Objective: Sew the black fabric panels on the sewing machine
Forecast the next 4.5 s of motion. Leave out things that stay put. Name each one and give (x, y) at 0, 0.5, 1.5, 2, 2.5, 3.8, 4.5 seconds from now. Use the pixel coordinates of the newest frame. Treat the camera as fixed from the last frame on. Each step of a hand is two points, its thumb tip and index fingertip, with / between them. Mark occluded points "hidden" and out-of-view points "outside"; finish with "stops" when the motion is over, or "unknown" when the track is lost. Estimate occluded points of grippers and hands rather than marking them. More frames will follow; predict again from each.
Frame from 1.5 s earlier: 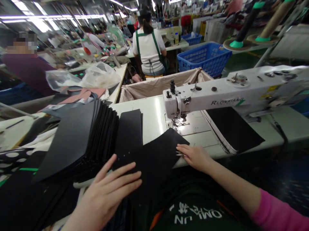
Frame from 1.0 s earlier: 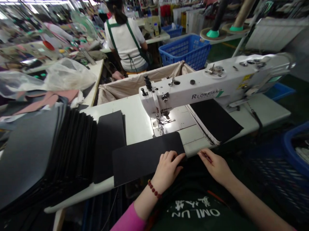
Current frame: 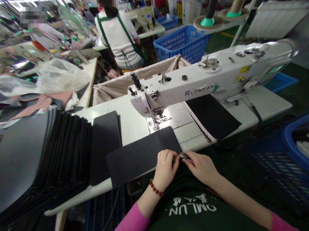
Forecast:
black fabric panel: (143, 156) (144, 154) (166, 174) (94, 168) (18, 162) stops
black fabric panel: (213, 116) (213, 116) (213, 116) (213, 116) (213, 116) (154, 157) (153, 155)
thread snips: (186, 158) (190, 151) (208, 134) hidden hidden (162, 133) (161, 134)
left hand: (177, 158)/(178, 159) (161, 176)/(161, 163) (84, 185)/(93, 182) unknown
right hand: (186, 159)/(188, 160) (184, 154)/(186, 149) (197, 140)/(197, 139) unknown

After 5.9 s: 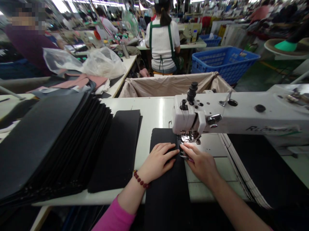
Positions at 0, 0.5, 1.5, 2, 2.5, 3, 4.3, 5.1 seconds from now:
black fabric panel: (167, 170) (168, 160) (164, 131) (164, 124) (164, 117) (164, 117) (164, 148) (165, 185)
thread snips: (186, 157) (186, 157) (186, 158) (186, 158) (187, 159) (187, 158) (192, 154) (247, 215)
left hand: (174, 159)/(181, 152) (172, 159)/(180, 152) (171, 158)/(180, 151) (172, 156)/(179, 149) (174, 151)/(177, 140) (175, 150)/(178, 138) (176, 189)/(177, 167) (191, 206)/(200, 192)
right hand: (189, 157)/(182, 145) (189, 157)/(182, 145) (189, 157)/(182, 145) (190, 158)/(182, 146) (190, 158)/(182, 146) (190, 158)/(182, 146) (192, 158)/(186, 148) (236, 209)/(228, 202)

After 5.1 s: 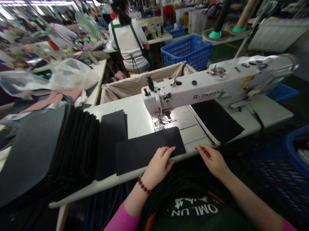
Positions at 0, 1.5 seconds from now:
black fabric panel: (149, 150) (172, 160)
thread snips: (205, 152) (213, 131)
left hand: (173, 160)/(176, 150) (114, 167)/(115, 164)
right hand: (198, 151)/(196, 150) (205, 134)/(203, 135)

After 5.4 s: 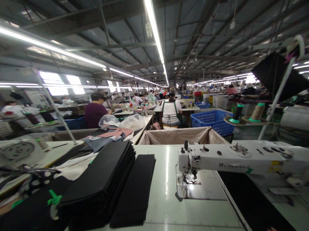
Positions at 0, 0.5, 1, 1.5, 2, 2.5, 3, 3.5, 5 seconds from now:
black fabric panel: (251, 202) (237, 213) (175, 229) outside outside (179, 224) (178, 223) (177, 222) (178, 207)
thread snips: hidden hidden hidden (197, 205) (191, 196) stops

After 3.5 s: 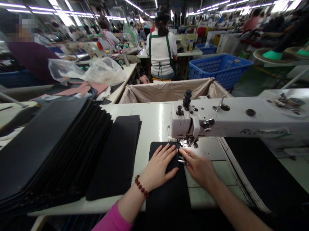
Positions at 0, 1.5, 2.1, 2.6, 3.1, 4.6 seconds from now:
black fabric panel: (167, 187) (168, 172) (168, 156) (164, 140) (163, 132) (162, 124)
left hand: (177, 169)/(180, 151) (174, 164)/(179, 153) (173, 163)/(179, 154) (171, 162)/(178, 153) (171, 159)/(178, 152) (173, 155)/(177, 143)

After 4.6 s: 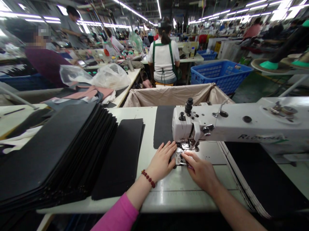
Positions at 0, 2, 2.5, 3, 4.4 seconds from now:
black fabric panel: (165, 127) (161, 157) (162, 183) (171, 193) (169, 190)
thread snips: (187, 164) (183, 164) (188, 189) (231, 218) (224, 222)
left hand: (175, 158)/(179, 146) (175, 194)/(178, 179) unknown
right hand: (191, 165)/(182, 154) (191, 165)/(181, 158) (197, 192)/(179, 179) (224, 212)/(213, 195) (225, 226)/(227, 230)

